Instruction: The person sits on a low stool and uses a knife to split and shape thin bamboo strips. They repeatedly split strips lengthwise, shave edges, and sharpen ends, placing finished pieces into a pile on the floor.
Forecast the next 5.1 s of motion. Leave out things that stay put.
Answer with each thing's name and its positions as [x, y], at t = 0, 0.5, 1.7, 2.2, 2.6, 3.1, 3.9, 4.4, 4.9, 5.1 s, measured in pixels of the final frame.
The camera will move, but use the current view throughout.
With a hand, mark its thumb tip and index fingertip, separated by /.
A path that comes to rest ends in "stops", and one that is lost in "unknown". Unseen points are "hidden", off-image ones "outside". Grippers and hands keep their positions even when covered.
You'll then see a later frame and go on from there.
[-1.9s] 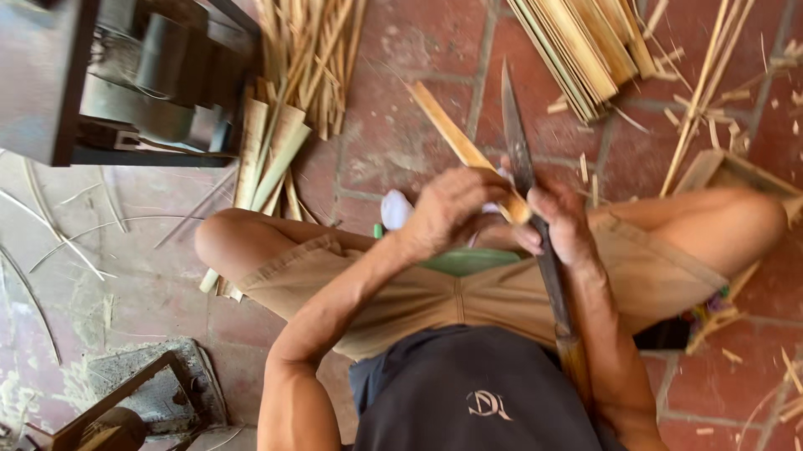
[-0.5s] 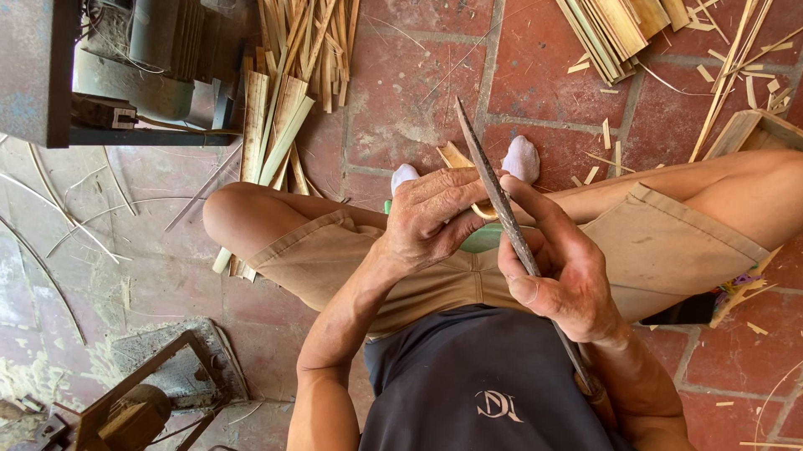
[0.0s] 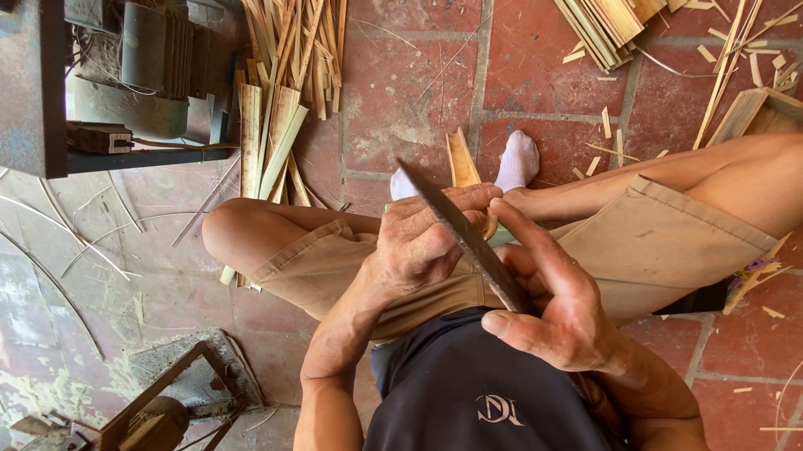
long knife with wooden handle: [504, 288] [531, 281] [777, 224] [646, 255] [585, 264] [579, 231] [527, 233] [492, 244] [494, 245] [506, 243]
pale curved bamboo strip: [469, 182] [458, 167] [639, 121] [711, 107] [603, 57] [190, 112] [440, 157] [454, 161] stops
narrow bamboo strip: hidden hidden hidden hidden [678, 65] [580, 77] stops
left hand: [477, 225]/[476, 217] [481, 227]/[495, 198] [467, 164]/[457, 151] [484, 203]/[477, 183] [489, 184]/[480, 172] [371, 161]/[334, 117] [451, 154]/[438, 127] [466, 180]/[457, 159] [460, 198]/[463, 170] [456, 201]/[462, 175]
right hand: [491, 321]/[504, 205] [521, 321]/[522, 196] outside [669, 168]/[651, 156] [571, 166]/[572, 138] [555, 127]/[574, 107] [540, 231]/[481, 186] [466, 265]/[475, 154] [485, 283]/[490, 170] [496, 275]/[493, 168]

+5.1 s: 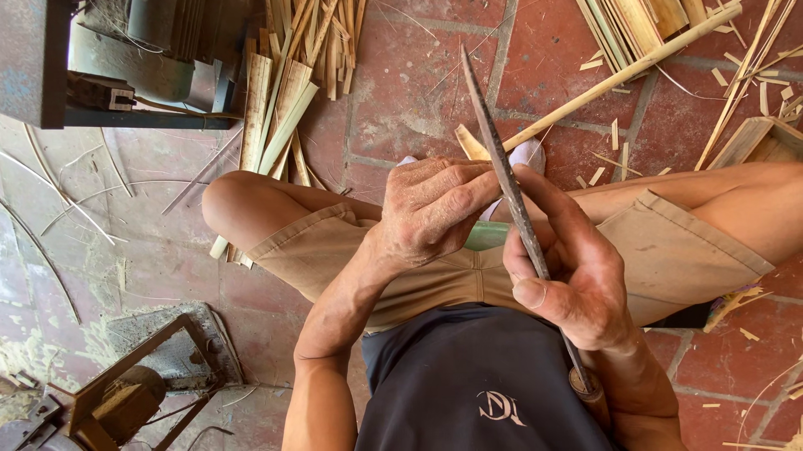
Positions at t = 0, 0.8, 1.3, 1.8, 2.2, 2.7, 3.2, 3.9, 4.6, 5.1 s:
long knife with wooden handle: [532, 248] [627, 221] [652, 235] [569, 241] [601, 214] [566, 198] [589, 189] [627, 221] [541, 256] [545, 268]
pale curved bamboo strip: [483, 158] [577, 115] [654, 65] [765, 11] outside [604, 56] hidden hidden hidden hidden
narrow bamboo strip: [615, 80] [615, 80] [615, 80] [615, 80] [615, 80] [615, 80] [615, 80] [528, 44] [494, 172] [516, 168]
left hand: [482, 199]/[496, 175] [484, 156]/[477, 152] [479, 157]/[465, 158] [487, 152]/[486, 137] [473, 121]/[481, 100] [473, 151]/[472, 144] [424, 91]/[406, 77] [531, 49]/[539, 8] [498, 178]/[503, 161] [514, 186]/[527, 171]
right hand: [521, 280]/[524, 169] [593, 217]/[635, 139] [640, 165]/[652, 86] [553, 160]/[573, 111] [614, 142]/[596, 170] [569, 124]/[548, 151] [589, 129]/[558, 153] [670, 167]/[612, 123] [521, 265]/[523, 166] [519, 280]/[536, 173]

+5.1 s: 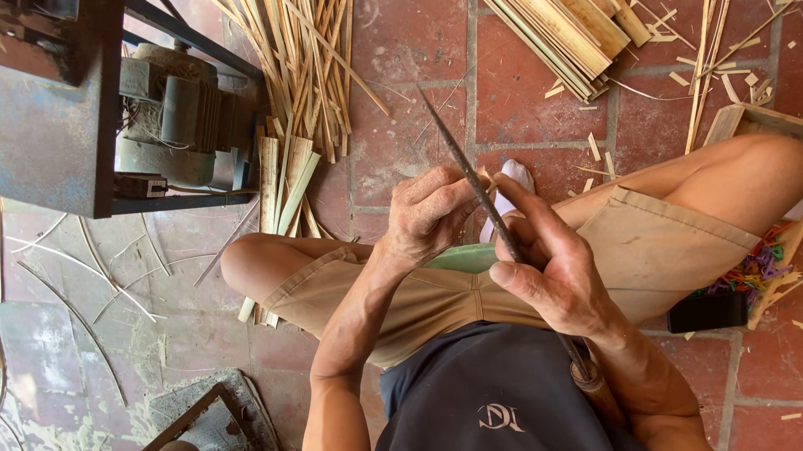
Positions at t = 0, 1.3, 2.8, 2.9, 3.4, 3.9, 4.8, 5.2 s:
long knife with wooden handle: [522, 261] [692, 246] [584, 230] [550, 223] [561, 199] [580, 159] [564, 183] [556, 182]
narrow bamboo strip: [483, 182] [552, 173] [461, 79] [557, 91] hidden hidden hidden hidden
stack of wide bamboo slats: [555, 40] [555, 40] [555, 40] [555, 40] [555, 40] [555, 40] [555, 40] [510, 21]
left hand: [484, 197]/[486, 180] [465, 194]/[460, 181] [406, 169]/[405, 147] [441, 185]/[440, 158] [349, 148]/[320, 120] [514, 82]/[537, 58] [503, 37]/[450, 39] [531, 75]/[483, 91]
right hand: [498, 272]/[501, 183] [689, 223]/[664, 176] [570, 144]/[557, 177] [540, 155]/[516, 171] [553, 143]/[537, 168] [574, 137]/[555, 155] [551, 164]/[535, 170] [553, 169]/[532, 174]

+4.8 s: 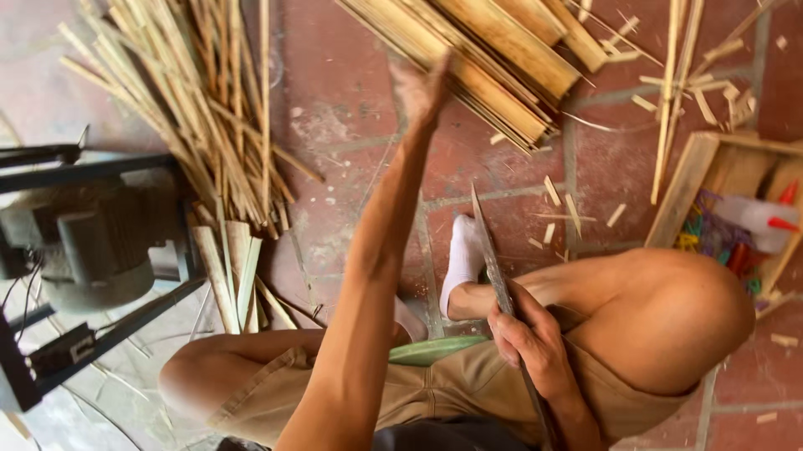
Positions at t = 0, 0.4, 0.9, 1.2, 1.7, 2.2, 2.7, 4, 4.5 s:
long knife with wooden handle: [517, 338] [508, 338] [509, 349] [518, 346] [518, 348] [516, 367] [507, 403] outside outside
stack of wide bamboo slats: [454, 69] [451, 83] [522, 146] [517, 160] [514, 165] [491, 195] stops
wide bamboo slat: hidden hidden hidden hidden [472, 170] [368, 219] [267, 401] outside outside
left hand: [452, 55]/[389, 52] [495, 97]/[441, 112] [425, 78]/[397, 69] [423, 95]/[420, 85] [429, 119]/[412, 114] [263, 172]/[267, 168] [266, 407]/[271, 376] outside outside
right hand: [501, 318]/[488, 304] [501, 334]/[485, 307] [500, 331]/[482, 311] [507, 319]/[496, 322] [504, 315]/[492, 302] [505, 324]/[491, 302] [487, 338]/[456, 315] outside outside/[397, 384]

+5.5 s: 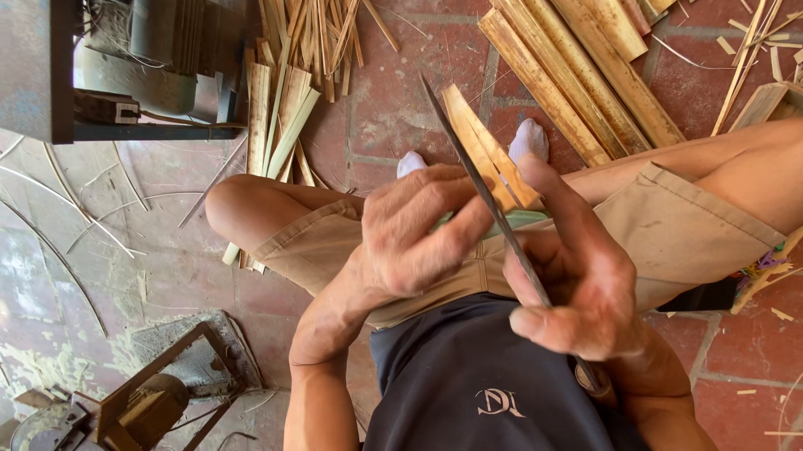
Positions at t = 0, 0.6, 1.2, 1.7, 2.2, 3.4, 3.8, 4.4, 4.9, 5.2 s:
long knife with wooden handle: [533, 278] [527, 226] [512, 234] [527, 239] [517, 207] [500, 213] [515, 213] [530, 207] [548, 175] [638, 104]
wide bamboo slat: [492, 157] [490, 123] [398, 65] [460, 105] [480, 52] [385, 8] [320, 4] [275, 35] [250, 74] [247, 139]
left hand: [484, 217]/[491, 192] [466, 137]/[474, 114] [404, 82]/[403, 70] [452, 125]/[452, 101] [461, 83]/[459, 75] outside outside outside [258, 56]/[241, 33] [452, 72]/[441, 87]
right hand: [510, 321]/[527, 147] [498, 196]/[524, 108] [484, 211]/[476, 154] [485, 202]/[484, 132] [460, 131]/[465, 76] [450, 158]/[457, 119] [460, 158]/[469, 127] [474, 143]/[482, 114] [505, 113]/[507, 89] [612, 93]/[632, 50]

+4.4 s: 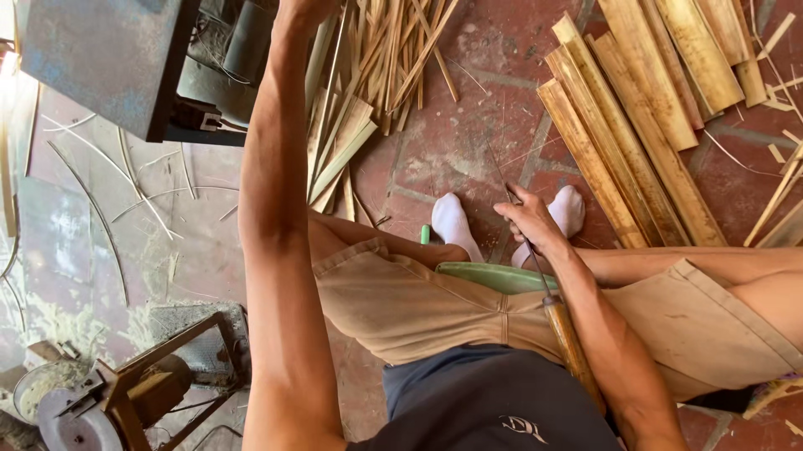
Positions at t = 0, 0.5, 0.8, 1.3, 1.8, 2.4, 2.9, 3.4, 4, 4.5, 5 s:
long knife with wooden handle: [542, 278] [565, 259] [659, 214] [648, 267] [636, 281] [603, 361] [544, 362] [540, 381] [553, 295] [541, 353] [529, 346]
wide bamboo slat: [324, 81] [296, 107] [280, 166] stops
wide bamboo slat: [592, 165] [592, 165] [592, 165] [573, 185] [558, 173] [490, 268] [517, 345] [521, 329] [550, 301] [531, 301] [524, 311]
left hand: [326, 27]/[325, 33] [304, 97]/[292, 75] [481, 133]/[469, 144] [540, 144]/[515, 137] [531, 138]/[526, 137] [498, 210]/[499, 182] [501, 274]/[511, 270] [509, 290]/[520, 284] [510, 243]/[515, 232] [498, 250]/[500, 244] [501, 263]/[510, 264]
right hand: [496, 209]/[507, 182] [531, 194]/[535, 169] [635, 199]/[658, 162] [638, 217]/[642, 212] [625, 240]/[624, 223] [625, 338]/[572, 287] [514, 364]/[530, 254] [510, 380]/[542, 268] [517, 268]/[549, 215] [516, 350]/[563, 233] [508, 358]/[567, 241]

